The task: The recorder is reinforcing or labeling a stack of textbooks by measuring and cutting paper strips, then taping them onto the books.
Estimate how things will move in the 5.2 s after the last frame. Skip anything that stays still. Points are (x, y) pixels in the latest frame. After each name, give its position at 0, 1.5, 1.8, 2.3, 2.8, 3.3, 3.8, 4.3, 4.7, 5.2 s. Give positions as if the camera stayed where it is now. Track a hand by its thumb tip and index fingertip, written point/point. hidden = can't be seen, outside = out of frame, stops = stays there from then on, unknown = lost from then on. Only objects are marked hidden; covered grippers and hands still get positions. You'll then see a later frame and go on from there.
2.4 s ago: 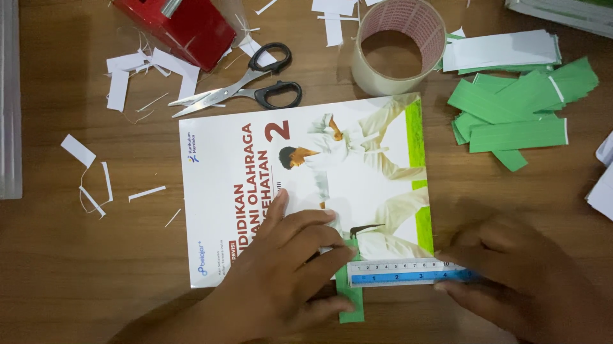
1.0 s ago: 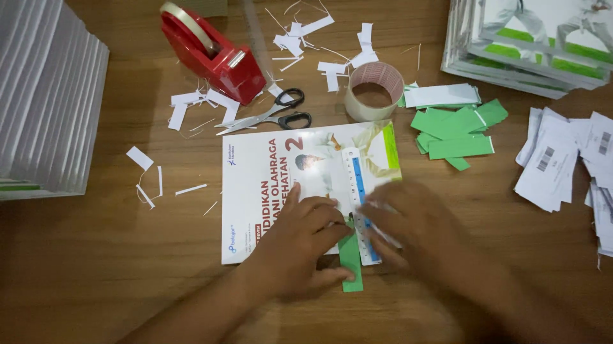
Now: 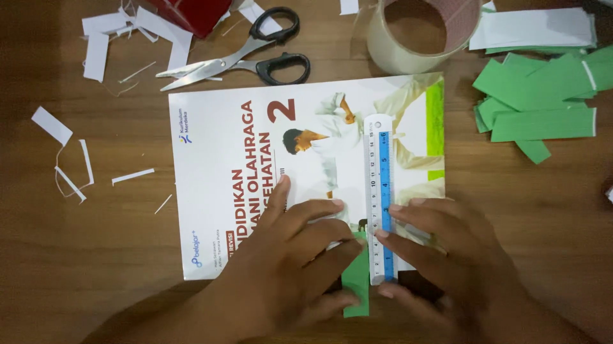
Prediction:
blue and white ruler: (381, 199) (381, 201) (380, 202) (392, 170) (401, 158) (392, 173) stops
green paper strip: (356, 275) (356, 268) (356, 268) (355, 281) (351, 302) (360, 253) hidden hidden hidden hidden
left hand: (349, 303)/(358, 249) (352, 296)/(358, 247) (352, 298)/(359, 246) (364, 323)/(360, 249) outside/(348, 270) (341, 258)/(354, 240) (350, 239)/(365, 217) (346, 244)/(360, 227) (349, 244)/(361, 226) (340, 253)/(357, 230)
right hand: (384, 294)/(381, 235) (379, 293)/(380, 236) (379, 292)/(381, 237) (384, 286)/(387, 211) (415, 216)/(431, 172) outside outside outside outside outside

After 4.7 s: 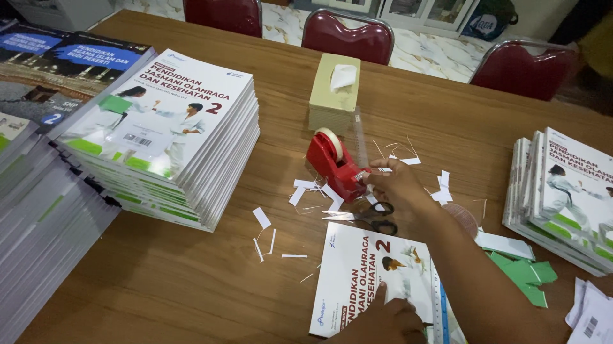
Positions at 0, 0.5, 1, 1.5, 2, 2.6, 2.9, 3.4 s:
small piece of clear tape: (368, 172) (374, 177) (424, 282) outside outside (434, 336) stops
left hand: outside/(419, 337) outside/(420, 334) outside outside outside stops
right hand: (367, 178)/(370, 166) (370, 187)/(375, 175) (429, 293)/(426, 282) outside outside outside/(439, 326) outside/(434, 325) outside/(437, 333)

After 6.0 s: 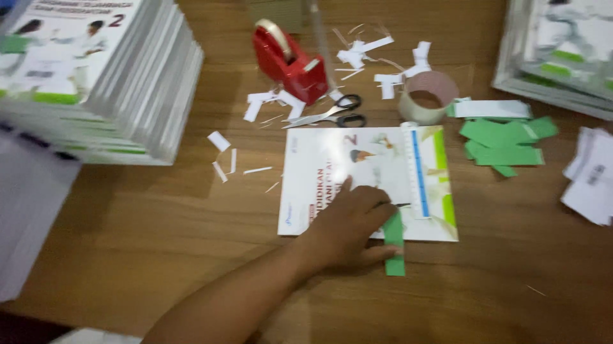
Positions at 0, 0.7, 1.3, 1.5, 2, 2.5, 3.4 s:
blue and white ruler: (415, 170) (415, 170) (413, 172) (418, 151) (427, 129) stops
roll of wide clear tape: (427, 97) (431, 95) (496, 160) (482, 164) (449, 177) (446, 192) (447, 217)
left hand: (395, 253)/(393, 211) (395, 261)/(401, 213) (419, 243)/(416, 196) (432, 194)/(417, 163) (426, 153)/(432, 122) (440, 193)/(445, 165) (444, 186)/(441, 183)
right hand: (546, 93)/(565, 43) (437, 121)/(429, 110) (488, 187)/(493, 175) (475, 183)/(475, 180) (450, 210)/(443, 203) (442, 232)/(427, 214) (435, 257)/(421, 228)

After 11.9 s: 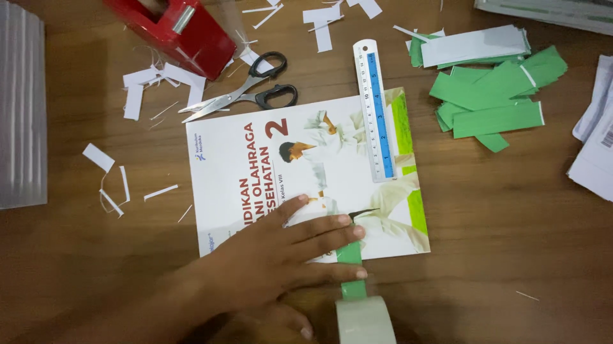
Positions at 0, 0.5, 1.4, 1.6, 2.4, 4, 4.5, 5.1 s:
white textbook with karate cover: (306, 182) (306, 182) (313, 148) (331, 142) (305, 296) (296, 251) (299, 250) (301, 267)
roll of wide clear tape: hidden (372, 312) (403, 313) (424, 315) (361, 275) hidden hidden (366, 254)
green paper strip: (351, 266) (352, 270) (375, 181) (391, 175) (333, 217) (326, 204) stops
left hand: (307, 343)/(360, 269) (319, 326)/(343, 235) (284, 189)/(265, 167) (281, 190)/(250, 168) (272, 225)/(265, 226) (309, 274)/(293, 187) (305, 275)/(336, 185) (312, 255)/(332, 186)

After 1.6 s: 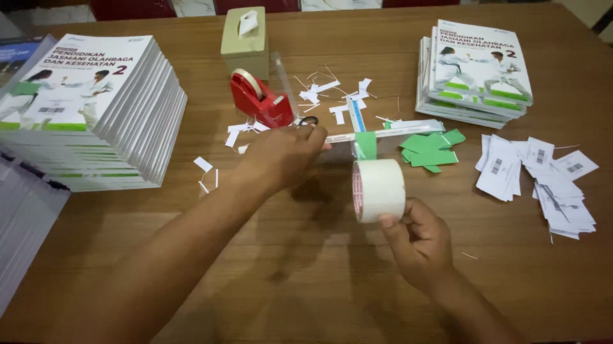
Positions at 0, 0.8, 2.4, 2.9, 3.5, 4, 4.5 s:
white textbook with karate cover: (340, 141) (318, 248) (315, 214) (317, 214) (318, 223) (329, 241) (357, 231)
roll of wide clear tape: (378, 190) (354, 221) hidden hidden (357, 237) (344, 201) (331, 207)
green paper strip: (365, 145) (338, 189) (334, 189) (332, 193) (335, 190) (308, 196) (318, 252)
left hand: (321, 149)/(309, 139) (306, 189)/(299, 197) (323, 227)/(316, 180) (321, 226)/(340, 180) (326, 211)/(338, 178) (315, 228)/(303, 187) (346, 322)/(310, 260)
right hand: (385, 223)/(380, 213) (361, 248)/(357, 237) unknown

